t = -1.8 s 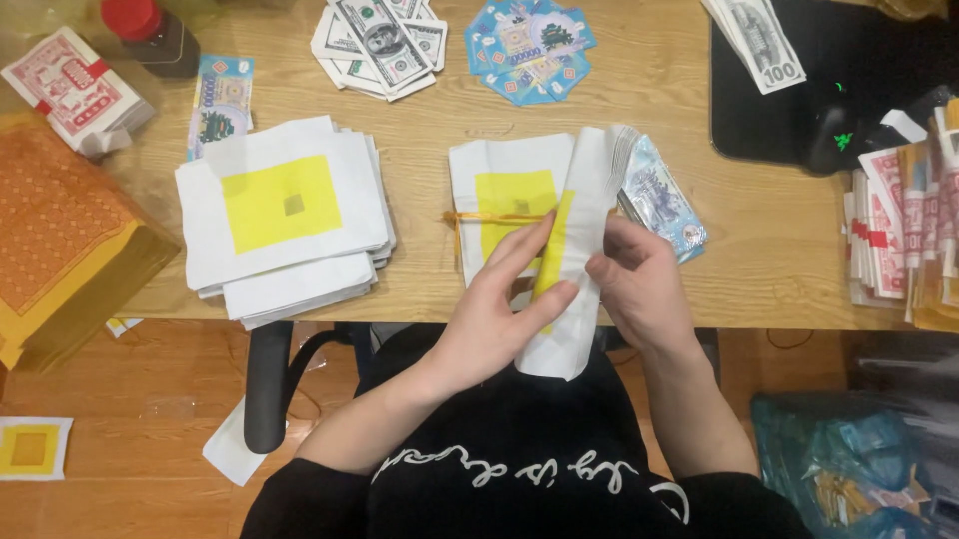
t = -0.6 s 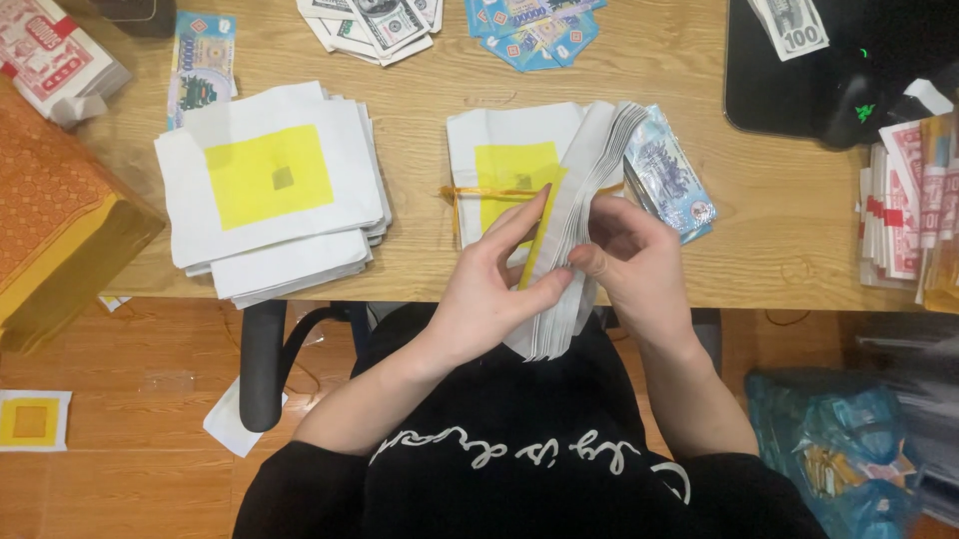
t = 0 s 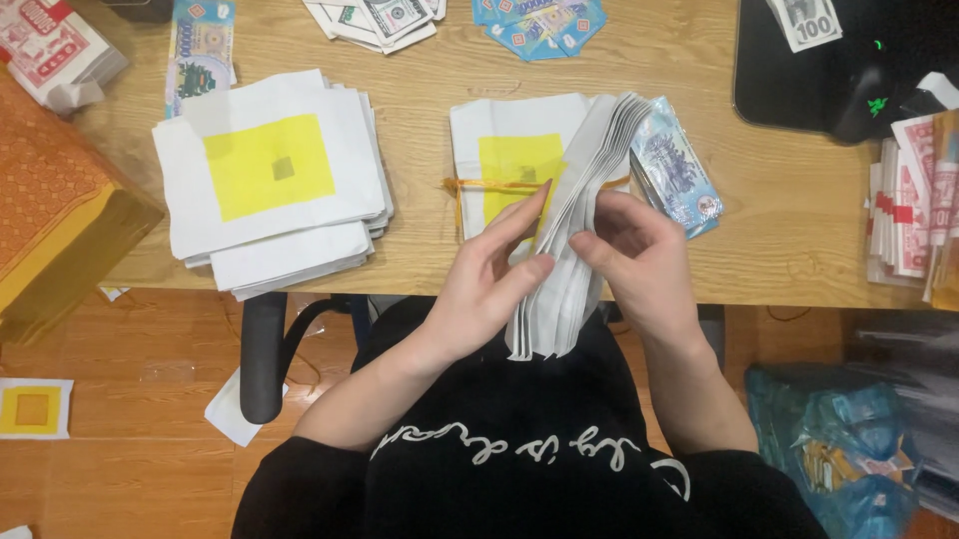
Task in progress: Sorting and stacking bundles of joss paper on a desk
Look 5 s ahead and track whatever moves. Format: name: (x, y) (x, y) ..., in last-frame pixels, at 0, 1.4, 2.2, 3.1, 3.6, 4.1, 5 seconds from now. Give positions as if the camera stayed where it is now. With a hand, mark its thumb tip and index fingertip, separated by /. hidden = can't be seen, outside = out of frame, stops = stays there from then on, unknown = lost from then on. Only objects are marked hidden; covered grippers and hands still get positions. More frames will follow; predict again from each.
white joss paper stack with yellow square: (574, 225) (573, 224) (564, 223) (636, 224) (561, 137) (273, 173) (266, 164)
left hand: (554, 257)/(549, 183) (573, 279)/(547, 180) (544, 263)/(534, 176) (201, 163)/(225, 153) (148, 146)/(139, 126) (171, 172)/(165, 163) (540, 298)/(566, 255)
right hand: (558, 239)/(568, 205) (554, 239)/(566, 206) (551, 236)/(559, 199) (662, 221)/(669, 189) (574, 114)/(568, 92) (329, 254)/(285, 226) (608, 251)/(607, 216)

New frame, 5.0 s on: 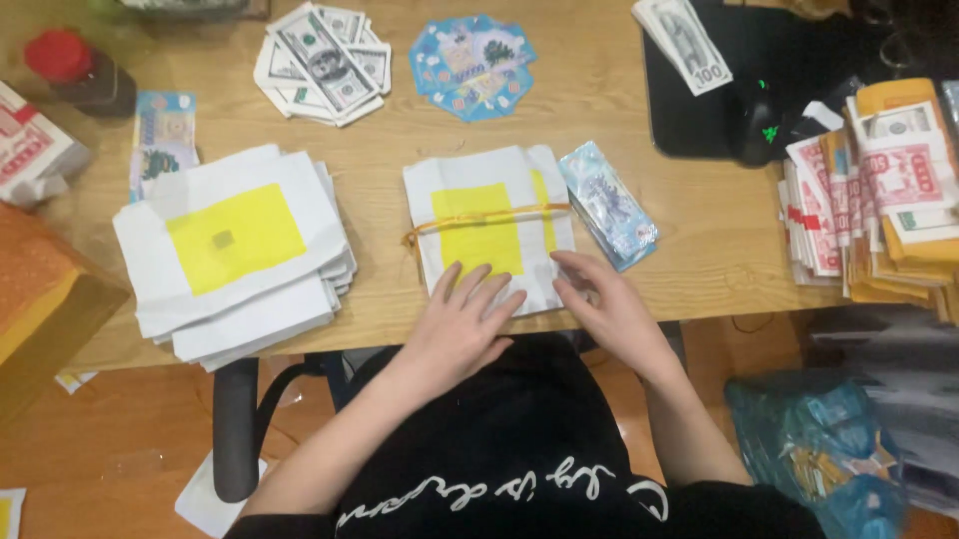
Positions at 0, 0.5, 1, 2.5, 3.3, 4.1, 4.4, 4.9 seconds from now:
white joss paper stack with yellow square: (475, 229) (475, 229) (475, 229) (475, 237) (502, 270) (503, 248) (510, 250) (510, 252)
left hand: (502, 337)/(519, 293) (478, 302)/(476, 265) (474, 318)/(449, 266) (473, 286)/(474, 276) (454, 329)/(453, 267) (519, 273)/(484, 197) (514, 273)/(482, 194) (512, 278)/(478, 196)
right hand: (555, 286)/(550, 254) (554, 293)/(547, 261) (570, 274)/(559, 246) (574, 255)/(566, 219) (562, 250)/(562, 227) (500, 298)/(515, 195) (504, 301)/(519, 202) (513, 288)/(517, 207)

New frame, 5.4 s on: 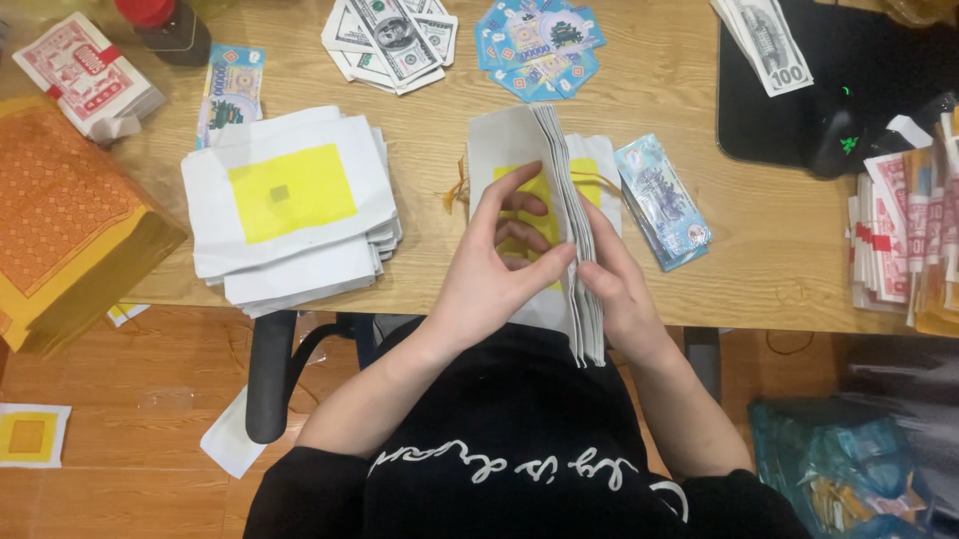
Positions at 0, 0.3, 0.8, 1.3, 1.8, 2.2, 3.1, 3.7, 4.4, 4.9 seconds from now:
white joss paper stack with yellow square: (563, 232) (569, 231) (561, 230) (558, 230) (557, 233) (560, 234) (553, 233) (557, 229) (618, 228) (332, 82)
white joss paper stack with yellow square: hidden hidden hidden hidden hidden hidden hidden (458, 246) (277, 187) (253, 188)
left hand: (569, 254)/(533, 169) (567, 251)/(533, 170) (573, 255)/(529, 169) (573, 254)/(528, 169) (561, 248)/(521, 169) (563, 249)/(523, 171) (560, 251)/(520, 176) (443, 237)/(448, 251) (327, 166)/(317, 168) (75, 99)/(213, 122)
right hand: (580, 259)/(571, 187) (593, 253)/(570, 188) (573, 258)/(569, 190) (573, 262)/(572, 188) (580, 250)/(563, 192) (581, 243)/(557, 193) (566, 261)/(563, 190) (610, 254)/(589, 203) (662, 245)/(648, 185) (383, 211)/(326, 124)

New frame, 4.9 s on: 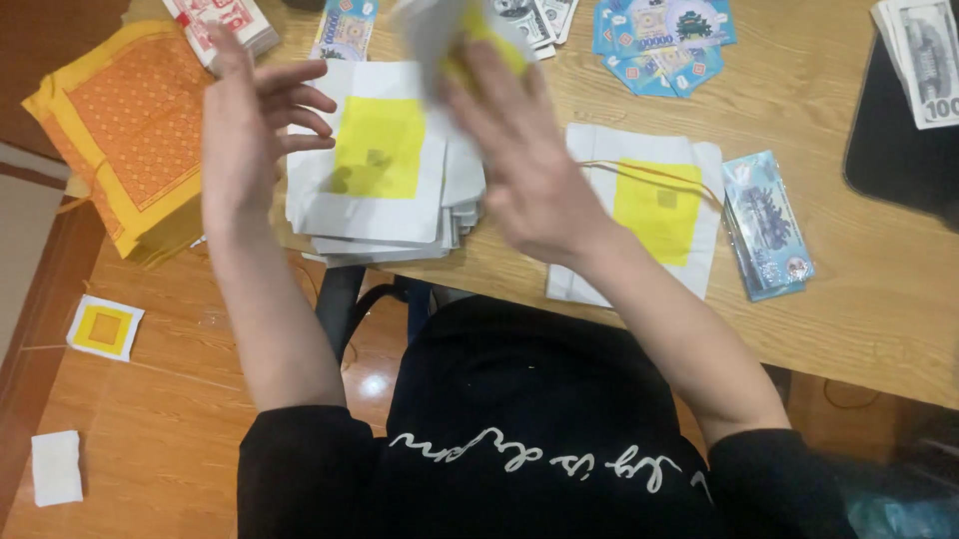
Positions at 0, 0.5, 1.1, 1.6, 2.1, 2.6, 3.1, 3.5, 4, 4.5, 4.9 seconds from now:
white joss paper stack with yellow square: (468, 52) (372, 145) stops
white joss paper stack with yellow square: (653, 213) (653, 213) (653, 213) (657, 221) (650, 288) (630, 271) (680, 255) (664, 269) stops
left hand: (232, 38)/(336, 75) (309, 139)/(299, 142) (598, 285)/(595, 229) (599, 250)/(596, 222) (592, 286)/(603, 263) (586, 244)/(591, 209) (658, 284)/(668, 209) (677, 329)/(670, 200) (662, 336)/(667, 206) stops
right hand: (492, 194)/(453, 96) (540, 240)/(515, 192) (702, 299)/(685, 272) (704, 288)/(692, 271) (701, 293)/(678, 284) (704, 296)/(691, 270) (670, 270)/(664, 241) (663, 288)/(673, 232) (644, 304)/(675, 241) stops

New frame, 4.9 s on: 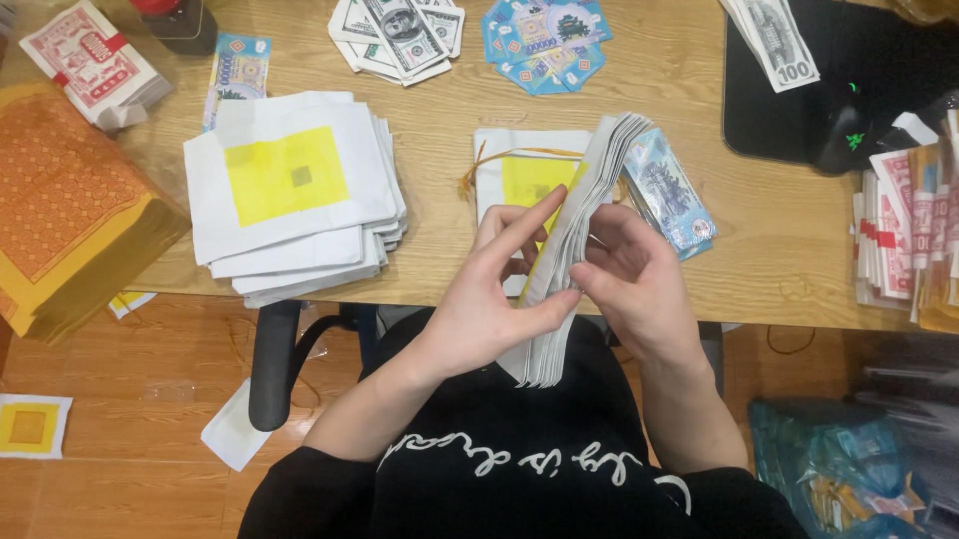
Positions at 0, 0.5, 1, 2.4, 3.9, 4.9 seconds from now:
white joss paper stack with yellow square: (571, 246) (568, 244) (556, 251) (284, 181) stops
white joss paper stack with yellow square: hidden hidden (402, 215) (290, 261) hidden hidden
white joss paper stack with yellow square: (524, 177) (524, 177) (524, 177) (524, 177) (551, 203) (555, 272)
left hand: (577, 302)/(558, 186) (562, 292)/(553, 189) (356, 195)/(355, 161) (202, 164)/(209, 151) (495, 219)/(497, 204) (527, 255)/(526, 216)
right hand: (563, 277)/(575, 219) (557, 276)/(577, 218) (593, 256)/(612, 218) (416, 274)/(392, 246) (598, 250)/(592, 223) (632, 269)/(616, 237)

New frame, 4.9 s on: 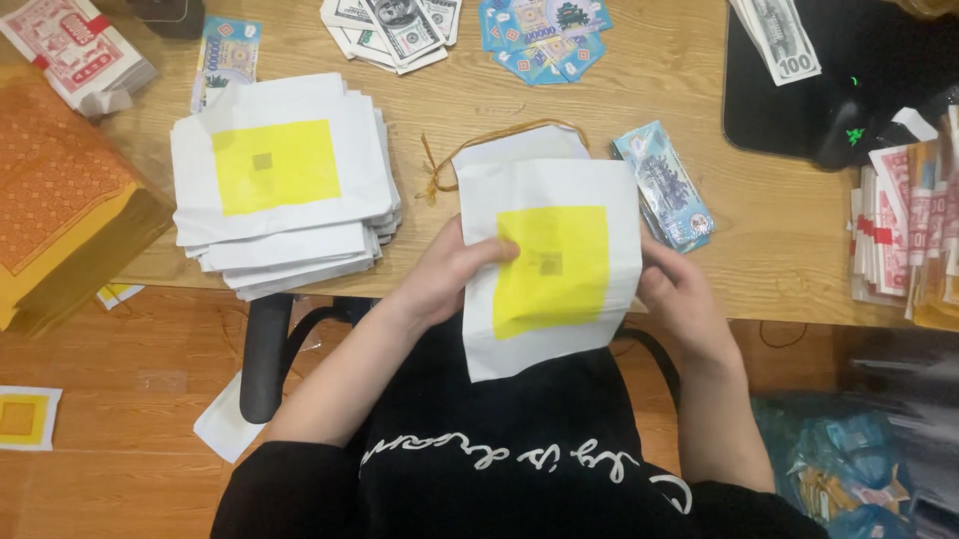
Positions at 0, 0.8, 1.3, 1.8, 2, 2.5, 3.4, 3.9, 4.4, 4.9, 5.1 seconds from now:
white joss paper stack with yellow square: (548, 266) (572, 206) (587, 241) (577, 241) (578, 241) (574, 237) (571, 239) (567, 241) (555, 237) (531, 255) (592, 251)
white joss paper stack with yellow square: hidden hidden hidden hidden hidden hidden hidden hidden hidden (439, 251) (228, 173)
left hand: (521, 249)/(520, 209) (531, 217)/(515, 153) (581, 253)/(562, 177) (564, 242)/(546, 173) (564, 244)/(547, 173) (572, 255)/(541, 168) (553, 256)/(539, 170) (545, 255)/(536, 171) (548, 260)/(528, 174) (413, 239)/(425, 186) (148, 167)/(178, 133)
right hand: (627, 264)/(611, 232) (641, 228)/(674, 171) (557, 280)/(588, 181) (559, 273)/(585, 183) (568, 268)/(588, 182) (552, 280)/(578, 190) (562, 274)/(574, 191) (558, 277)/(569, 192) (555, 276)/(566, 182) (591, 269)/(596, 187) (646, 269)/(677, 187)

